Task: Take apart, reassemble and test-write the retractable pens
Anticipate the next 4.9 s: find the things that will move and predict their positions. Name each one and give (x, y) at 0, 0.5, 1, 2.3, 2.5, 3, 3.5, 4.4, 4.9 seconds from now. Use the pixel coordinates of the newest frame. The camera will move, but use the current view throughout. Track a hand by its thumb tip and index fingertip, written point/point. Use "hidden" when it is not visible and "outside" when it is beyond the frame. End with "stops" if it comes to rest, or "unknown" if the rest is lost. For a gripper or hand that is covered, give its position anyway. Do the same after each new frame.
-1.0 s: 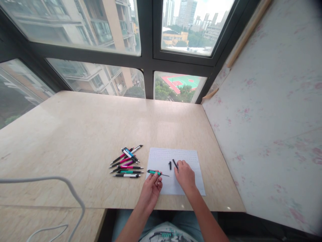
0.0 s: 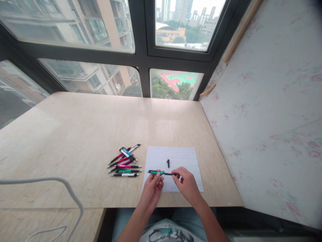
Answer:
thin black pen barrel tube: (170, 174) (172, 175) (171, 174) (170, 176) (171, 176) (170, 176) (170, 176) (162, 175) (162, 173)
right hand: (174, 176)/(171, 175) (173, 175)/(170, 176) (174, 175)/(171, 175) (174, 174)/(174, 179) (175, 173)/(175, 184) (174, 176)/(174, 179) (175, 176)/(175, 179) (169, 166)/(168, 159) (176, 165)/(173, 158)

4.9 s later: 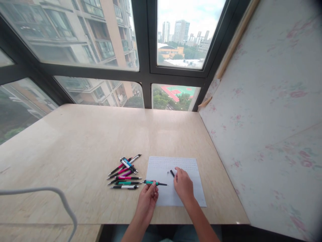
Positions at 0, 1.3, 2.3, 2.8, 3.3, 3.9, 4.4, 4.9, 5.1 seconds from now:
green retractable pen: (154, 183) (152, 181) (162, 190) (167, 196) (160, 193) (159, 185) (159, 188) (160, 191) (162, 192)
thin black pen barrel tube: (163, 184) (162, 183) (173, 192) hidden hidden hidden hidden hidden hidden
black pen grip sleeve: (173, 173) (176, 184) (180, 194) (178, 199) (171, 194) hidden hidden hidden hidden
silver pen tip cone: (168, 173) (168, 173) (168, 173) (168, 173) (168, 173) (179, 185) (179, 189) (179, 192) (178, 194)
left hand: (156, 183)/(155, 182) (156, 181)/(154, 180) (166, 191)/(162, 188) (170, 196)/(168, 194) (164, 193)/(160, 191) (163, 186)/(159, 185) (162, 189)/(159, 188) (164, 192)/(160, 190) (166, 193)/(162, 190)
right hand: (178, 176)/(174, 169) (180, 185)/(178, 185) (186, 195)/(182, 194) (175, 198)/(174, 202) (177, 177)/(174, 174) (178, 183)/(177, 184) (178, 190)/(177, 190) (178, 194)/(176, 192) (177, 195)/(176, 194)

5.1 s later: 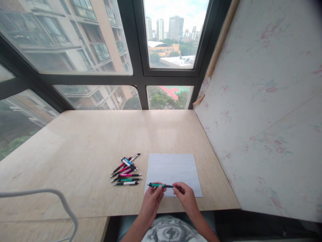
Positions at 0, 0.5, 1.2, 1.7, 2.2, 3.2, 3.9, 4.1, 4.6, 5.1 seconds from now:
green retractable pen: (160, 186) (163, 187) (162, 185) (163, 184) (163, 178) (190, 163) (190, 163) (190, 163) (187, 170) (175, 163)
sheet of lined paper: (173, 174) (173, 174) (173, 174) (173, 174) (173, 174) (171, 173) (172, 171) (174, 171) (179, 170) (187, 167)
left hand: (163, 186)/(160, 184) (165, 188)/(163, 186) (164, 185)/(162, 184) (165, 185)/(163, 183) (165, 179)/(164, 177) (166, 186)/(169, 178) (159, 187)/(163, 177) (161, 187)/(165, 177) (164, 186)/(165, 177) (173, 187)/(174, 173)
right hand: (173, 187)/(173, 187) (176, 183)/(174, 184) (173, 185)/(175, 195) (175, 184)/(178, 195) (173, 180)/(173, 188) (187, 165)/(197, 156) (188, 165)/(198, 155) (187, 165)/(199, 156) (179, 165)/(181, 170) (168, 158)/(169, 164)

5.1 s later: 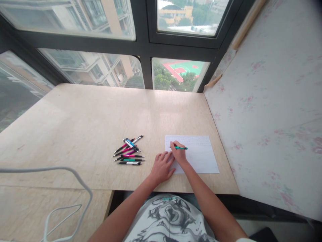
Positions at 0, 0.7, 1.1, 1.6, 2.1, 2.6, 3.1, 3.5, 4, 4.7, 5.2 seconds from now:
green retractable pen: (179, 148) (174, 147) (173, 147) (173, 147) (174, 147) (180, 144) (189, 152) (183, 155) (184, 158) (184, 153) (183, 153)
sheet of lined paper: (190, 153) (190, 153) (190, 153) (190, 153) (190, 153) (190, 153) (185, 152) (180, 153) stops
left hand: (175, 170)/(176, 157) (171, 168)/(172, 156) (171, 168)/(172, 156) (171, 168)/(172, 156) (171, 168)/(172, 156) (171, 167)/(172, 156) (166, 166)/(167, 157) (160, 165)/(165, 156) (168, 168)/(171, 160) stops
right hand: (171, 142)/(172, 149) (169, 142)/(170, 149) (169, 142)/(170, 149) (169, 142)/(170, 149) (170, 142)/(171, 149) (174, 139)/(172, 145) (180, 150)/(188, 142) (182, 152)/(182, 148) (182, 154)/(186, 145) (185, 153)/(185, 150) (185, 157)/(185, 157)

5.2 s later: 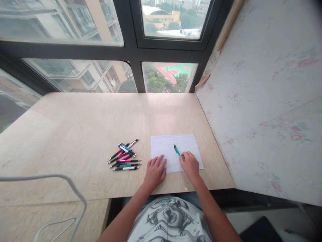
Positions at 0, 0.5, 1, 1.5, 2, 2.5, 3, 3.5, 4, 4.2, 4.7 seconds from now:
green retractable pen: (179, 154) (191, 149) (219, 149) stops
white retractable pen: (125, 169) (125, 169) (125, 169) (125, 169) (125, 169) (125, 169) (126, 169) (133, 168) (161, 159) (162, 160) (162, 163)
left hand: (165, 169)/(167, 161) (164, 168)/(167, 161) (164, 168)/(167, 160) (164, 168)/(167, 161) (164, 168)/(167, 161) (150, 166)/(152, 159) (129, 171)/(133, 169) (139, 167)/(141, 166) (159, 158)/(157, 156) (160, 160)/(161, 156) (166, 164)/(167, 161)
right hand: (181, 157)/(181, 157) (194, 153)/(194, 153) (220, 153)/(220, 151) (221, 153)/(222, 152) (218, 152)/(217, 149) (179, 158)/(177, 157) (178, 157)/(176, 156) (178, 156)/(175, 155) (172, 158)/(170, 168) (173, 157)/(175, 168) (173, 159)/(174, 169)

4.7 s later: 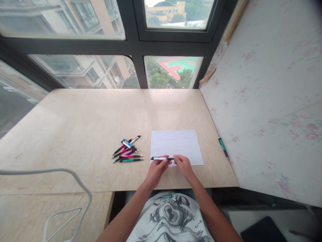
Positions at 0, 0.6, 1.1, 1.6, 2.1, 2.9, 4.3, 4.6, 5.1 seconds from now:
white retractable pen: (164, 159) (162, 158) (163, 159) (163, 158) (163, 159) (161, 157) (156, 157) (155, 157) (161, 155)
silver pen tip cone: hidden hidden hidden hidden hidden (174, 156) (168, 143) stops
left hand: (168, 160)/(169, 157) (167, 160)/(168, 159) (167, 160)/(168, 158) (167, 159)/(168, 158) (169, 161)/(169, 159) (166, 157)/(168, 156) (159, 157)/(160, 156) (158, 157)/(160, 156) (163, 157)/(165, 155)
right hand: (175, 155)/(176, 165) (174, 156)/(176, 166) (175, 156)/(176, 165) (174, 158)/(174, 164) (175, 155)/(177, 165) (173, 157)/(172, 155) (169, 144)/(167, 144) (169, 145)/(165, 141) (171, 158)/(170, 159)

